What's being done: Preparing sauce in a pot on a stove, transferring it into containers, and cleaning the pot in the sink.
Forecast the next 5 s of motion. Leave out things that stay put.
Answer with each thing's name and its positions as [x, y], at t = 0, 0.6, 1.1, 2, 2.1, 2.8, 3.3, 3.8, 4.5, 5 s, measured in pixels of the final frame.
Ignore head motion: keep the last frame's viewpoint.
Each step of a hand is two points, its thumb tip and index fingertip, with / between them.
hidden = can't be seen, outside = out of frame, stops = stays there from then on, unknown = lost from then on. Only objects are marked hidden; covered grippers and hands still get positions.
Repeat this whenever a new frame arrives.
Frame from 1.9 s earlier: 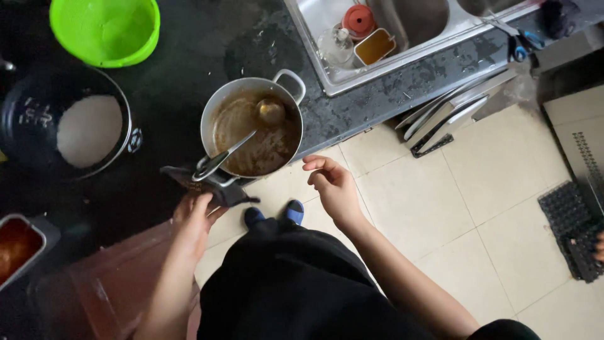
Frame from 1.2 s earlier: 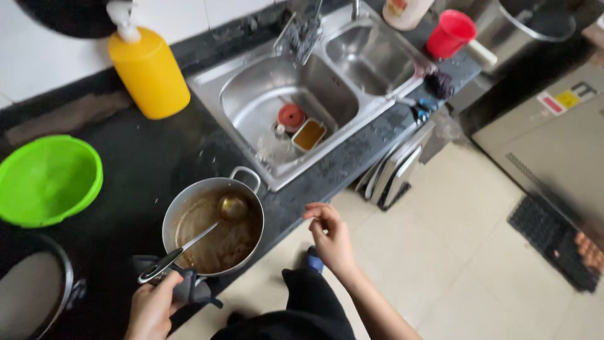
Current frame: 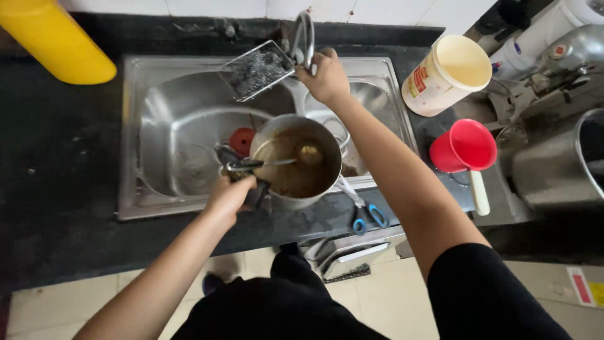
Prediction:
two-handled metal pot: [296, 159] [335, 112] [385, 32] stops
metal ladle with black handle: [276, 162] [276, 162] [276, 162] [276, 162] [276, 162] [276, 162] [276, 162] [276, 162] [369, 63] [371, 65]
dark grey pot holder: [243, 176] [306, 116] [307, 139] [287, 122] [287, 121] [283, 118] [281, 121] [278, 121] [269, 126] [276, 124]
curved chrome faucet spout: [305, 24] outside outside stops
left hand: [253, 181]/[254, 181] [316, 123]/[312, 122] [313, 137]/[314, 138] [291, 120]/[294, 123] [291, 118]/[293, 120] [287, 115]/[289, 117] [284, 118]/[287, 118] [282, 118]/[284, 119] [274, 124]/[274, 125] [279, 121]/[280, 122]
right hand: [299, 69]/[308, 67] [307, 50]/[319, 50] [327, 59]/[327, 59] [357, 61]/[354, 66] [357, 71]/[355, 78] [363, 73]/[358, 78] [363, 66]/[362, 67] [380, 69]/[375, 66] [360, 81]/[362, 82] [372, 76]/[369, 82]

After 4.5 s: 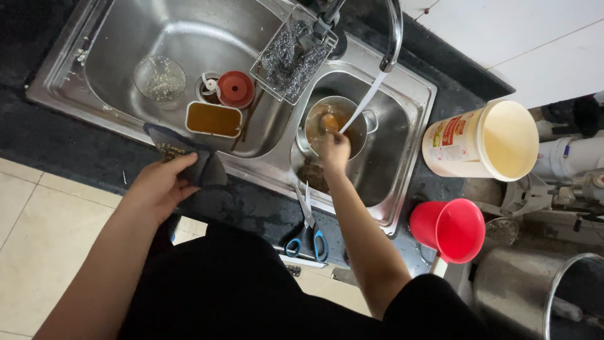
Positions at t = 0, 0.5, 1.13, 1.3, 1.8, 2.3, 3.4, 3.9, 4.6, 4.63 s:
metal ladle with black handle: [330, 130] [329, 136] [328, 131] [330, 146] [330, 127] [327, 141] [333, 109] [314, 131] [323, 144] [323, 144]
right hand: [329, 132]/[332, 133] [343, 132]/[338, 136] [342, 133]/[338, 140] [348, 138]/[342, 146] [343, 132]/[339, 136] [340, 140]/[340, 141] [350, 126]/[344, 112] [326, 129]/[324, 132] [331, 102]/[327, 103] [332, 101]/[330, 102]

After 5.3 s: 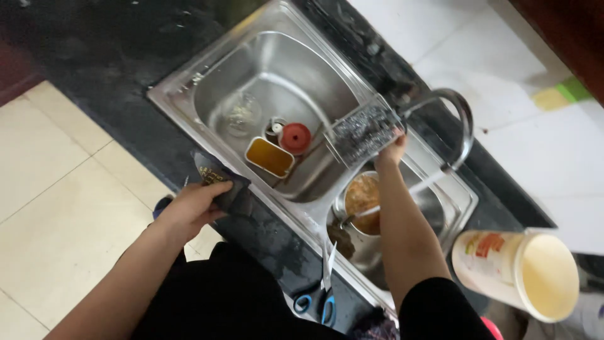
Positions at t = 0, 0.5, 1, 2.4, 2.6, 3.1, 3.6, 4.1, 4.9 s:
dark grey pot holder: [224, 183] [202, 184] outside hidden hidden hidden outside outside hidden
left hand: [228, 184]/[230, 185] [203, 186]/[209, 187] [20, 214]/outside unknown
right hand: [401, 130]/[395, 125] [362, 150]/[362, 157] [222, 237]/[232, 218] unknown

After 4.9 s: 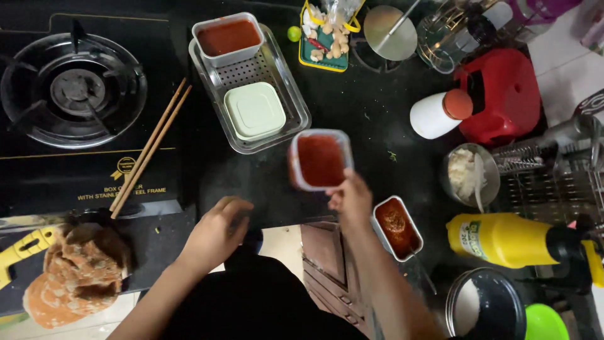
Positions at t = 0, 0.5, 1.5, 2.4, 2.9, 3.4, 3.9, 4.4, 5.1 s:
square clear tub of red sauce: [321, 160] [339, 93] [327, 73] stops
pale green lid: [255, 110] [255, 110] [260, 127] [251, 188] [250, 188] [250, 189] [254, 192] [259, 206] [232, 203]
perforated steel tray: [250, 90] [250, 90] [250, 90] [248, 102] [249, 107] [249, 107] [249, 107] [249, 107] [241, 115]
rectangular container of red sauce: [228, 39] [228, 39] [228, 39] [228, 39] [242, 52] [244, 52] [295, 114] [354, 145] [344, 151]
left hand: [244, 222]/[248, 207] [246, 203]/[246, 188] [231, 152]/[227, 152] [226, 163]/[227, 184] [222, 163]/[225, 184] [221, 165]/[225, 184] [228, 167]/[231, 187] [233, 171]/[233, 188] [198, 173]/[217, 190]
right hand: [343, 175]/[338, 170] [356, 109]/[353, 106] [284, 129]/[293, 130] [271, 152]/[263, 146] [252, 76]/[249, 20] [254, 76]/[245, 34] [301, 140]/[298, 95] [344, 160]/[371, 133] [281, 142]/[289, 140]

